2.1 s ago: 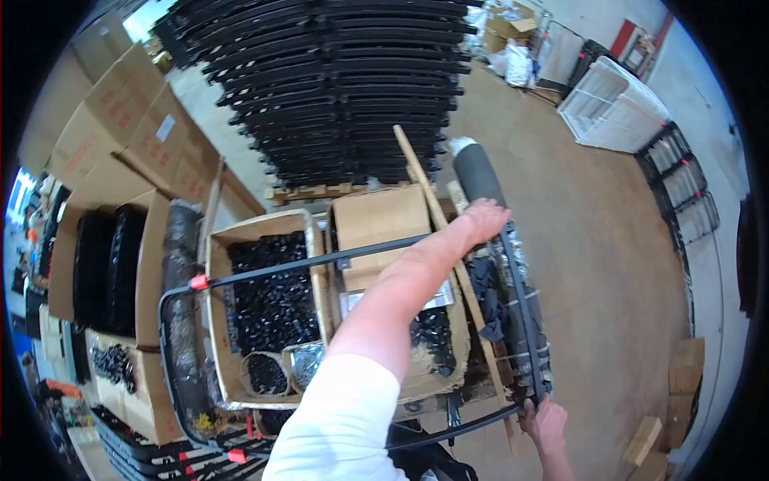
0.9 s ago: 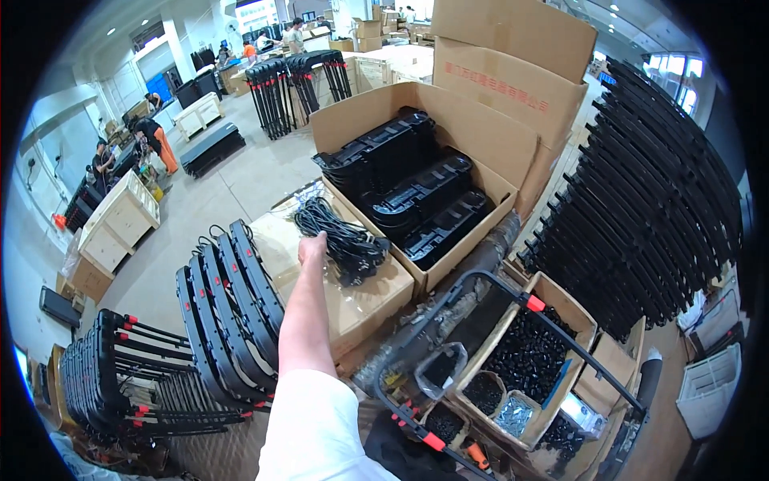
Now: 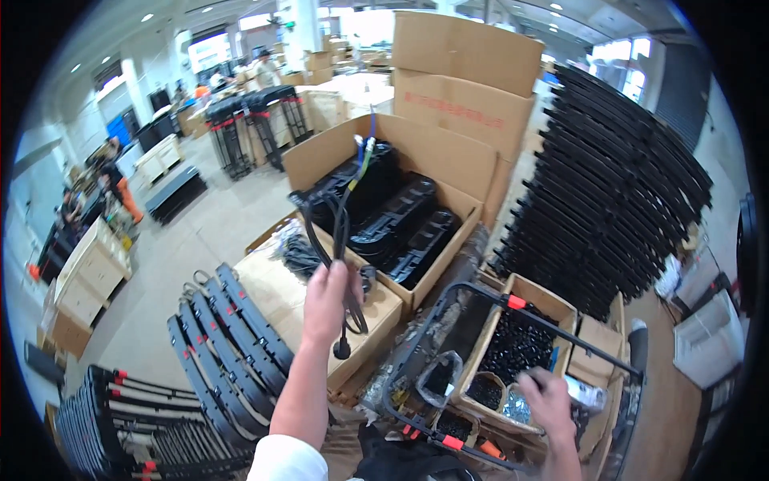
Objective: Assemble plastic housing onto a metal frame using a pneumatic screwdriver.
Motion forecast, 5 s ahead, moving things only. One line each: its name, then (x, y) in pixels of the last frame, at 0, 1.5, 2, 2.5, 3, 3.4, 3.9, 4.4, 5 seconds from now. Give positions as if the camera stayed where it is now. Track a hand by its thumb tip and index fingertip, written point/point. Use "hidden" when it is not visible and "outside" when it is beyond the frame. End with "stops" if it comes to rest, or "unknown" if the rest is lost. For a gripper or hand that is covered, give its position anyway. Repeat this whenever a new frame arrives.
black power cord with colored wire ends: (339, 259) (551, 425) outside outside outside outside outside outside (412, 479)
left hand: (336, 264)/(351, 268) (476, 434)/(474, 413) (510, 474)/(530, 448) outside/(462, 473) (405, 467)/(413, 455) (393, 462)/(396, 453) (404, 459)/(406, 453) (410, 473)/(422, 458) (392, 452)/(409, 448)
right hand: (522, 382)/(524, 381) (596, 353)/(581, 362) outside outside outside outside outside outside (416, 479)/outside

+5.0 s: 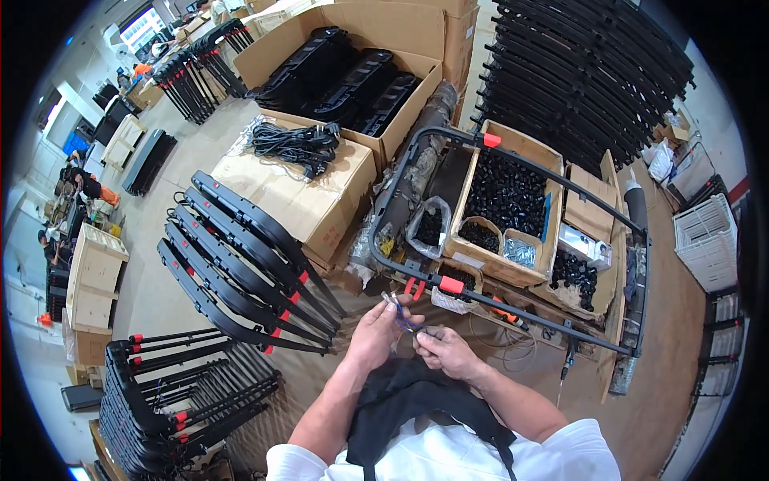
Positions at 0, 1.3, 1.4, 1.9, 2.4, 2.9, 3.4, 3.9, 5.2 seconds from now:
black power cord with colored wire ends: (417, 335) (398, 309) (397, 309) (394, 295) (395, 298) (392, 293) (385, 292) (393, 284) (399, 267)
left hand: (389, 304)/(408, 299) (395, 279)/(403, 287) (395, 280)/(404, 288) (378, 286)/(380, 286) (387, 318)/(390, 326) (383, 318)/(389, 330) (377, 318)/(385, 329) (381, 302)/(386, 312) (401, 295)/(398, 303)
right hand: (421, 335)/(419, 347) (399, 309)/(395, 318) (400, 308)/(396, 317) (401, 287)/(395, 294) (402, 284)/(399, 288) (398, 258)/(406, 270) (397, 253)/(398, 265) (408, 242)/(407, 254) (412, 231)/(424, 240)

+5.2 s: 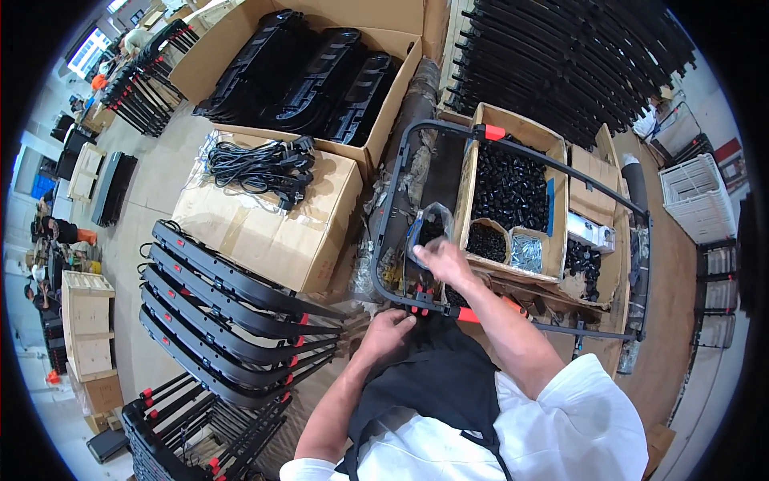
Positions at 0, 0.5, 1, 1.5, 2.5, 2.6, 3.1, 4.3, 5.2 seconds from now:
black power cord with colored wire ends: (406, 289) (404, 279) (402, 278) (401, 279) (405, 275) (403, 275) (407, 281) (408, 290) (398, 305)
small black cord clip: hidden hidden hidden hidden (429, 224) (426, 229) (447, 254) (406, 314) (399, 307)
left hand: (414, 319)/(410, 325) (403, 309)/(417, 309) (406, 309)/(411, 311) (407, 308)/(411, 310) (410, 308)/(417, 310) (410, 309)/(418, 311) (409, 308)/(417, 309) (401, 315)/(404, 317) (398, 317)/(402, 313)
right hand: (417, 248)/(429, 253) (399, 243)/(407, 246) (396, 242)/(404, 245) (434, 230)/(437, 230) (431, 229)/(440, 228) (427, 233)/(431, 232) (443, 260)/(441, 255) (413, 317)/(413, 314) (408, 313)/(410, 302)

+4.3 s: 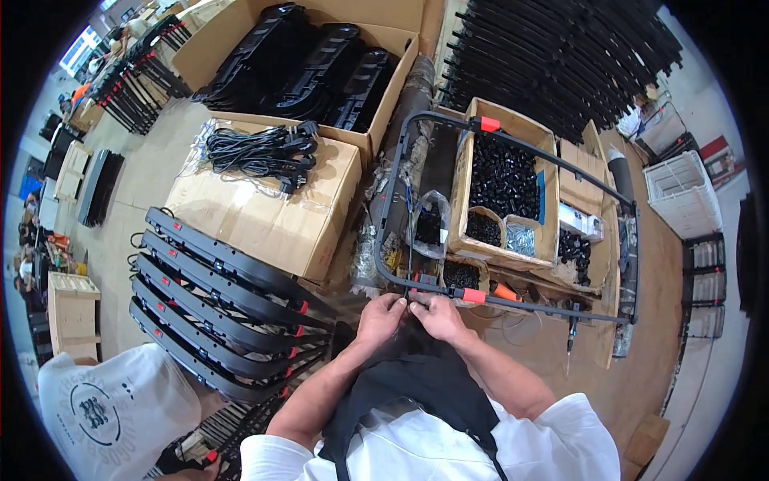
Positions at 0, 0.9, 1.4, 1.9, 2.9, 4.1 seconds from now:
black power cord with colored wire ends: (408, 277) (400, 291) (396, 293) (395, 294) (410, 295) (394, 291)
red-handled pliers: (422, 283) (422, 283) (422, 283) (422, 283) (415, 314) (412, 333)
right hand: (415, 303)/(414, 300) (411, 297)/(412, 286) (407, 300)/(403, 295) (404, 300)/(403, 293) (412, 307)/(417, 305) (416, 359)/(426, 316)

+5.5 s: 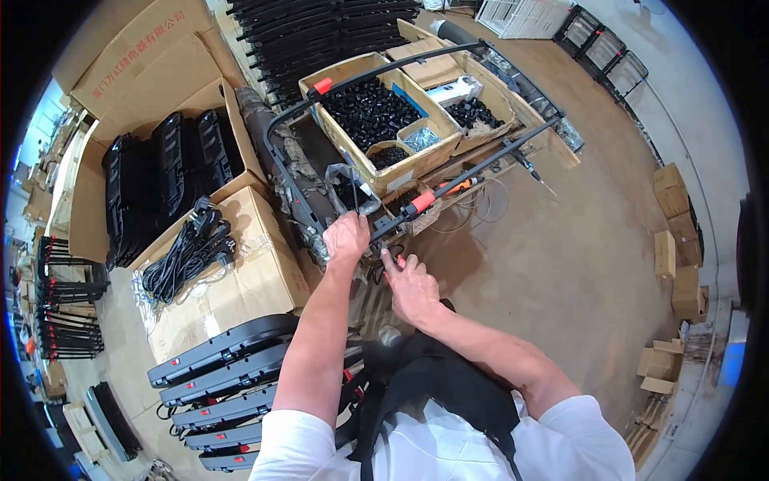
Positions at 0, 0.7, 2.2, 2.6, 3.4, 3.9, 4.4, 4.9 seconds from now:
black power cord with colored wire ends: (364, 234) (364, 239) (340, 223) (346, 180) stops
red-handled pliers: (394, 257) (401, 262) (380, 257) (384, 242) stops
black vented plastic housing: hidden hidden hidden (165, 180) (94, 168) (313, 170) (311, 182) (305, 168)
left hand: (363, 216)/(355, 225) (361, 213)/(354, 223) (346, 235)/(338, 246) (186, 203)/(170, 199) (98, 208)/(99, 216) (325, 239)/(323, 239) (327, 242)/(307, 238) (352, 182)/(348, 177)
right hand: (399, 285)/(388, 252) (407, 288)/(394, 247) (373, 278)/(375, 278) (404, 273)/(406, 274) (424, 182)/(418, 177) (342, 188)/(347, 194) (340, 203)/(343, 209) (433, 132)/(430, 143)

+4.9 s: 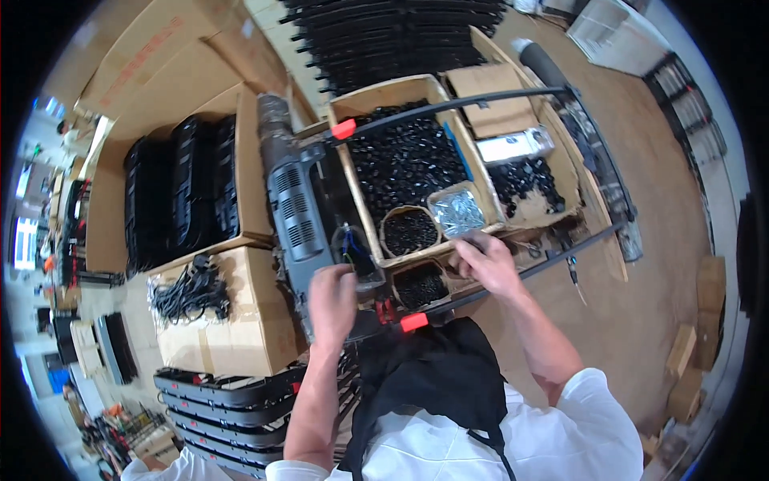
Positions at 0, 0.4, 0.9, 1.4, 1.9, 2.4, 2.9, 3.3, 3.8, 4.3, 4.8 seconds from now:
black vented plastic housing: (303, 240) (303, 240) (303, 240) (303, 240) (303, 240) (303, 240) (303, 240) (303, 240) (310, 252) stops
handful of small black screws: hidden hidden (412, 296) (415, 292) (423, 291) (424, 276) (392, 298) (372, 298) hidden hidden hidden
orange pneumatic screwdriver: (477, 269) (477, 269) (477, 269) (491, 256) (514, 300) (541, 296) (466, 280) (418, 277) (294, 235) (269, 231) (272, 239)
left hand: (349, 279)/(347, 269) (408, 303)/(428, 299) (414, 298)/(414, 296) (425, 280)/(425, 290) (432, 278)/(434, 290) (422, 256)/(433, 259) (376, 285)/(391, 281) (353, 285)/(366, 278) (287, 289)/(298, 281) (308, 271)/(299, 264) (308, 274)/(297, 264)
right hand: (459, 243)/(454, 249) (488, 339)/(484, 344) (455, 271)/(453, 279) (476, 257)/(476, 262) (500, 306)/(502, 295) (513, 305)/(524, 272) (448, 295)/(446, 256) (405, 293)/(399, 254) (296, 252)/(291, 215) (277, 250)/(272, 216) (280, 257)/(272, 229)

